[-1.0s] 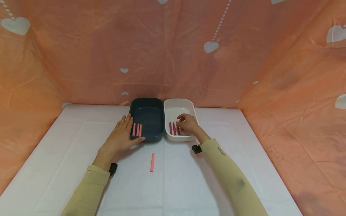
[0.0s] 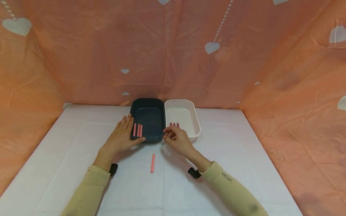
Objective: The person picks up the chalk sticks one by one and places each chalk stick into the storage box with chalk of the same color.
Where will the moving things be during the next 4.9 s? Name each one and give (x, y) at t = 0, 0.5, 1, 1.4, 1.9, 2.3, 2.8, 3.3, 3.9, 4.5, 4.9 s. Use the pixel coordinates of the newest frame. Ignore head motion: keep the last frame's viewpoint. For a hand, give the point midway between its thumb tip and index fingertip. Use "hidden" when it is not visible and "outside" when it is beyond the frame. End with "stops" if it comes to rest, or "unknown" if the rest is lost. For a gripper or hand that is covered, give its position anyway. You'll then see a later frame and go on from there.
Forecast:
pink chalk stick: (153, 163) (153, 163) (152, 163) (153, 163) (152, 163) (150, 164) (149, 165) (149, 161) (149, 141) (149, 125) (146, 126)
right hand: (162, 135) (155, 149) (150, 160) (149, 162) (149, 161) (146, 161) (144, 162) (144, 157) (145, 137) (146, 120) (142, 122)

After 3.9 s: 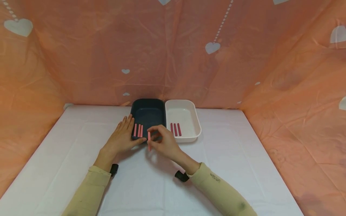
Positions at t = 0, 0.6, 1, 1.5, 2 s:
pink chalk stick: (149, 141) (149, 125) (146, 127) (145, 129) hidden
right hand: (145, 137) (146, 120) (143, 122) (141, 125) unknown

